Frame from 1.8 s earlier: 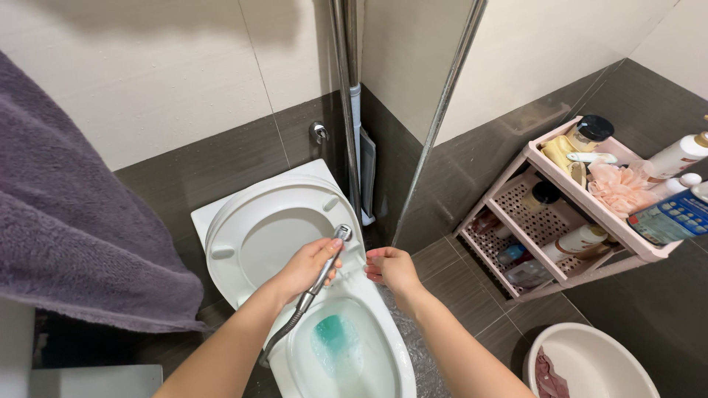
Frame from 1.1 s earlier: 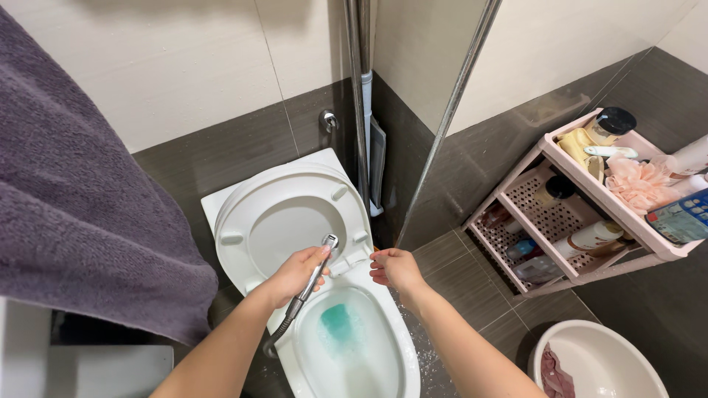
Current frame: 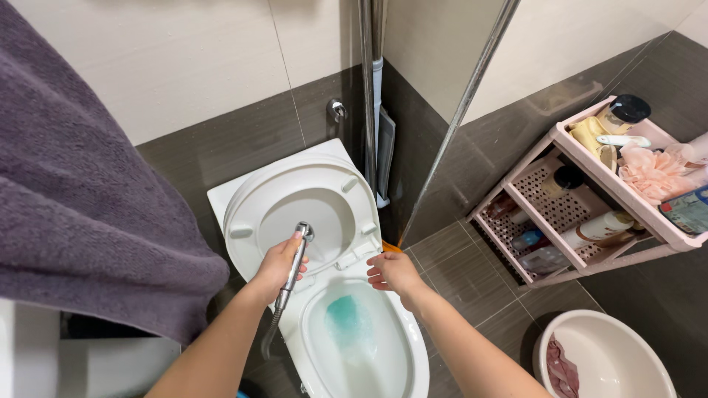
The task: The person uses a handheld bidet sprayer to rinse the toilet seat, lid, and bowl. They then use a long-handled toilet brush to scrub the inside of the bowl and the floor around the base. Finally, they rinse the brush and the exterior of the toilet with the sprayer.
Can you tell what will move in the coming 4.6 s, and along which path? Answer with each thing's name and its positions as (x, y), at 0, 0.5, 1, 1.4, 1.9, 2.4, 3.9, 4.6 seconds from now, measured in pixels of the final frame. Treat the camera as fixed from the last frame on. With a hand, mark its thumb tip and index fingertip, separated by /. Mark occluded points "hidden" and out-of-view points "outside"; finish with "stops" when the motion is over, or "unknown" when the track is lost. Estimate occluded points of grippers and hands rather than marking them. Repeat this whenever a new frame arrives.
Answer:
chrome handheld bidet sprayer: (297, 258) (302, 251) (289, 246) (306, 251) (327, 257) (331, 266) outside outside
left hand: (302, 237)/(310, 253) (304, 230)/(313, 243) (294, 226)/(304, 241) (307, 230)/(317, 244) (327, 238)/(338, 252) (333, 251)/(340, 264) (303, 387)/(310, 389) outside
right hand: (376, 260)/(370, 265) (345, 241)/(337, 242) (321, 223)/(316, 224) (339, 231)/(335, 231) (355, 245)/(351, 242) (366, 250)/(362, 247) (376, 368)/(367, 362) outside

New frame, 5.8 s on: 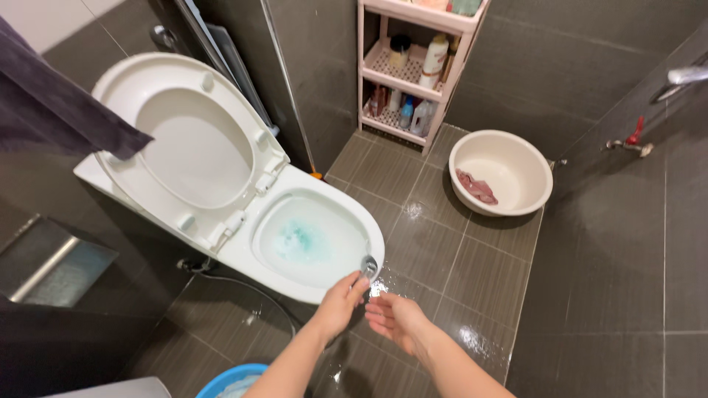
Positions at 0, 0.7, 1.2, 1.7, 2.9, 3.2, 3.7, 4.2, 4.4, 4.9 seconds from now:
chrome handheld bidet sprayer: (360, 280) (375, 235) (335, 183) (324, 163) (238, 237) (256, 262) (352, 278) (380, 238) (388, 216) (329, 222)
left hand: (367, 280)/(368, 278) (378, 232)/(374, 235) (336, 174)/(339, 183) (320, 160)/(328, 162) (210, 273)/(214, 267) (230, 280)/(234, 275) (298, 276)/(300, 269) (355, 239)/(366, 245) (388, 221)/(388, 218) (334, 227)/(331, 221)
right hand: (383, 292)/(371, 299) (411, 236)/(398, 246) (397, 200)/(386, 210) (330, 156)/(324, 170) (234, 227)/(234, 239) (248, 252)/(247, 252) (347, 262)/(345, 266) (380, 229)/(372, 229) (397, 215)/(385, 221) (380, 191)/(376, 194)

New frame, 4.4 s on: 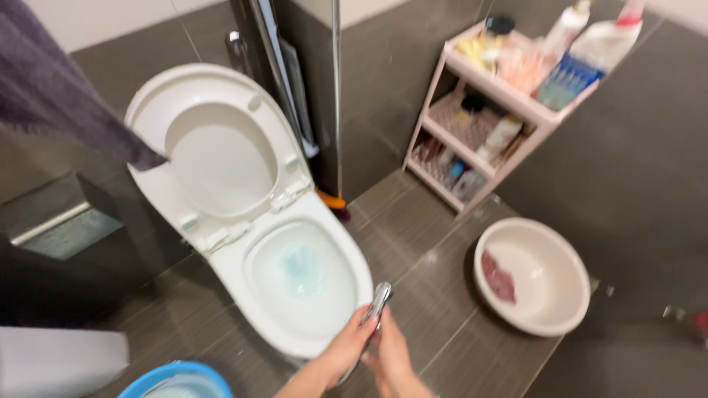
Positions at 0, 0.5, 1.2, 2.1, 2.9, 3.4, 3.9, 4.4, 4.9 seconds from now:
chrome handheld bidet sprayer: (376, 310) (321, 283) (305, 179) (316, 141) (317, 135) (335, 150) (330, 225) (291, 248) (283, 283)
long-handled toilet brush: hidden hidden (296, 146) (296, 146) (302, 144) (314, 164) (351, 169) (374, 132) (346, 238)
left hand: (371, 319)/(376, 311) (323, 292)/(324, 281) (315, 182)/(313, 183) (319, 144)/(309, 143) (324, 144)/(304, 141) (341, 163)/(324, 154) (340, 231)/(323, 230) (294, 244)/(298, 248) (282, 272)/(288, 276)
right hand: (385, 314)/(372, 311) (381, 275)/(378, 273) (356, 154)/(353, 159) (301, 150)/(300, 160) (311, 169)/(310, 172) (326, 185)/(325, 184) (351, 177)/(354, 179) (371, 131)/(382, 140) (356, 227)/(355, 234)

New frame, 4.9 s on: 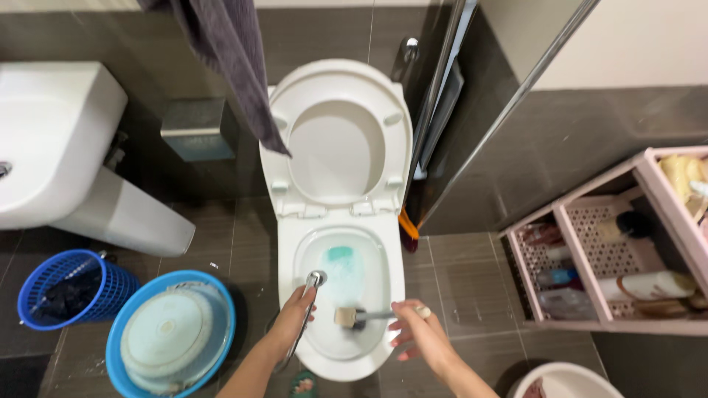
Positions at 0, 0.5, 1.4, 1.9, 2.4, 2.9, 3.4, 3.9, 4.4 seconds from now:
chrome handheld bidet sprayer: (309, 298) (301, 304) (281, 301) (295, 292) (288, 287) (282, 278) (284, 279) (277, 278) (289, 277)
long-handled toilet brush: (382, 315) (359, 305) (331, 287) (337, 285) (328, 307) (301, 288) (298, 294) (299, 318) (309, 315)
left hand: (313, 291)/(318, 293) (307, 297)/(313, 301) (285, 292)/(294, 298) (299, 280)/(307, 287) (294, 278)/(301, 283) (289, 265)/(297, 272) (291, 272)/(300, 274) (281, 271)/(290, 270) (295, 271)/(302, 270)
right hand: (400, 305)/(396, 307) (387, 339)/(384, 307) (355, 301)/(361, 310) (343, 308)/(348, 301) (339, 323)/(338, 327) (306, 299)/(307, 308) (300, 315)/(297, 322) (303, 342)/(296, 350) (308, 349)/(318, 341)

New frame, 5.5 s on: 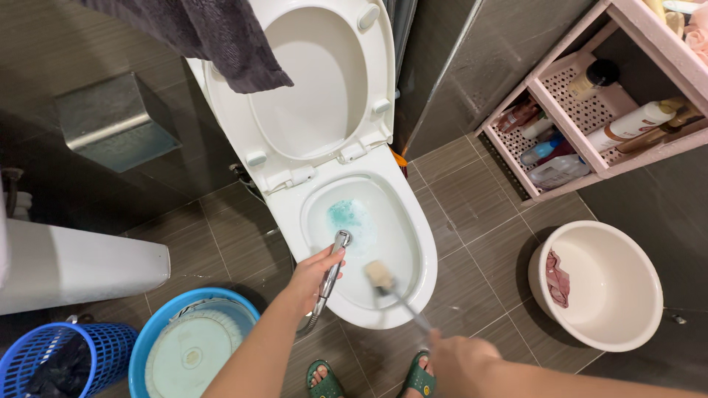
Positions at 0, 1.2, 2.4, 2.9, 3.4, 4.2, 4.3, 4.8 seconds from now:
chrome handheld bidet sprayer: (333, 265) (344, 230) (320, 246) (325, 244) (325, 251) (308, 256) (307, 256) (300, 248)
long-handled toilet brush: (414, 313) (405, 236) (406, 278) (415, 246) (431, 242) (416, 268) (398, 264) (379, 216)
left hand: (342, 252)/(341, 248) (339, 216)/(350, 217) (314, 230)/(325, 233) (322, 229)/(332, 230) (322, 235)/(332, 236) (304, 240)/(314, 241) (302, 240)/(312, 240) (294, 234)/(305, 236)
right hand: (442, 387)/(432, 326) (449, 289)/(416, 238) (430, 292)/(421, 293) (445, 272)/(425, 256) (476, 279)/(451, 253) (428, 262)/(429, 273) (408, 257)/(412, 267) (389, 227)/(401, 227)

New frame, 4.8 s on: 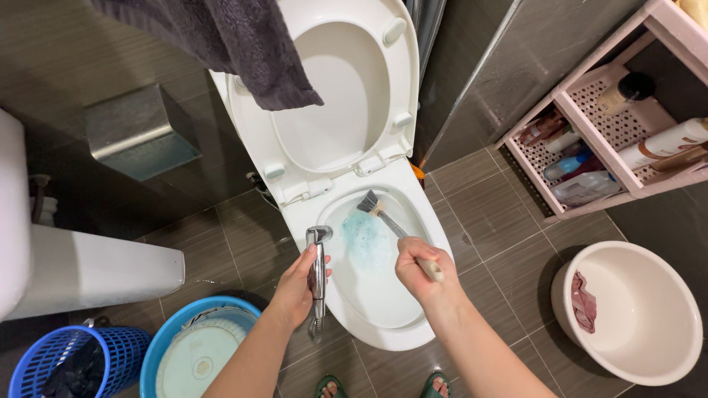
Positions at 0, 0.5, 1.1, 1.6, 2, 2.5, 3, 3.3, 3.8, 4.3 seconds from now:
chrome handheld bidet sprayer: (317, 262) (317, 255) (317, 251) (328, 246) (334, 256) (328, 270) (368, 279) (427, 237) (447, 199) (454, 188)
long-handled toilet brush: (400, 233) (374, 250) (378, 256) (373, 267) (399, 284) (451, 296) (468, 312) (523, 278) (566, 239) (561, 224)
left hand: (312, 247)/(323, 250) (312, 240)/(323, 243) (313, 236)/(323, 239) (329, 232)/(336, 234) (333, 239)/(340, 241) (330, 254)/(336, 252) (375, 269)/(378, 262) (439, 231)/(430, 221) (463, 189)/(448, 186) (468, 177)/(453, 176)
right hand: (410, 246)/(423, 246) (382, 259)/(384, 258) (391, 267)/(390, 257) (384, 279)/(381, 279) (421, 310)/(411, 286) (505, 340)/(488, 319) (502, 347)/(483, 322) (572, 317)/(550, 300) (622, 263)/(589, 258) (604, 236)/(574, 233)

